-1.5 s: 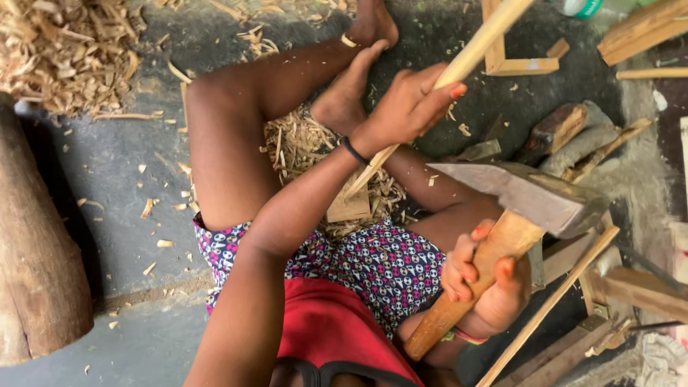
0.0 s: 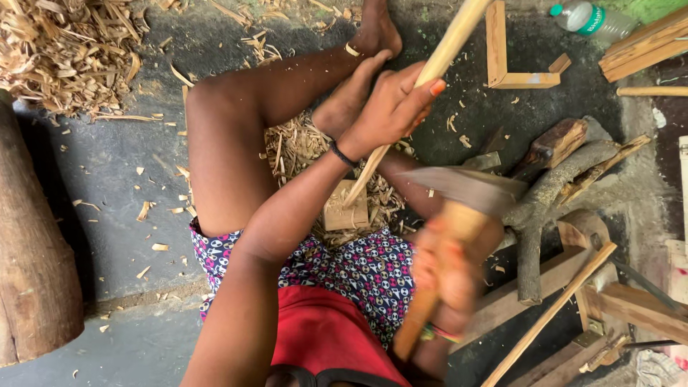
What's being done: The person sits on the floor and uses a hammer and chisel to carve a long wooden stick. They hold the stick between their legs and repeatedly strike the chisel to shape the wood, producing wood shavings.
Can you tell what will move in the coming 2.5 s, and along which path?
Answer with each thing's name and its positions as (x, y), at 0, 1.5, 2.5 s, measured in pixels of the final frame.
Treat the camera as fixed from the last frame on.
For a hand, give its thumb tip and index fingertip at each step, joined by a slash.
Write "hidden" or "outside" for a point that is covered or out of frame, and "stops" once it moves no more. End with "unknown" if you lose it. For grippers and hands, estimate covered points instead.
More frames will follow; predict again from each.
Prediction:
long pale wooden stick: (421, 86) (422, 78) (375, 90)
wooden-handled adze hammer: (454, 231) (387, 216) (418, 225)
left hand: (438, 86)/(434, 97) (450, 75)/(446, 84) (398, 71)/(397, 66)
right hand: (452, 243)/(427, 228) (388, 210)/(377, 211) (411, 217)/(403, 212)

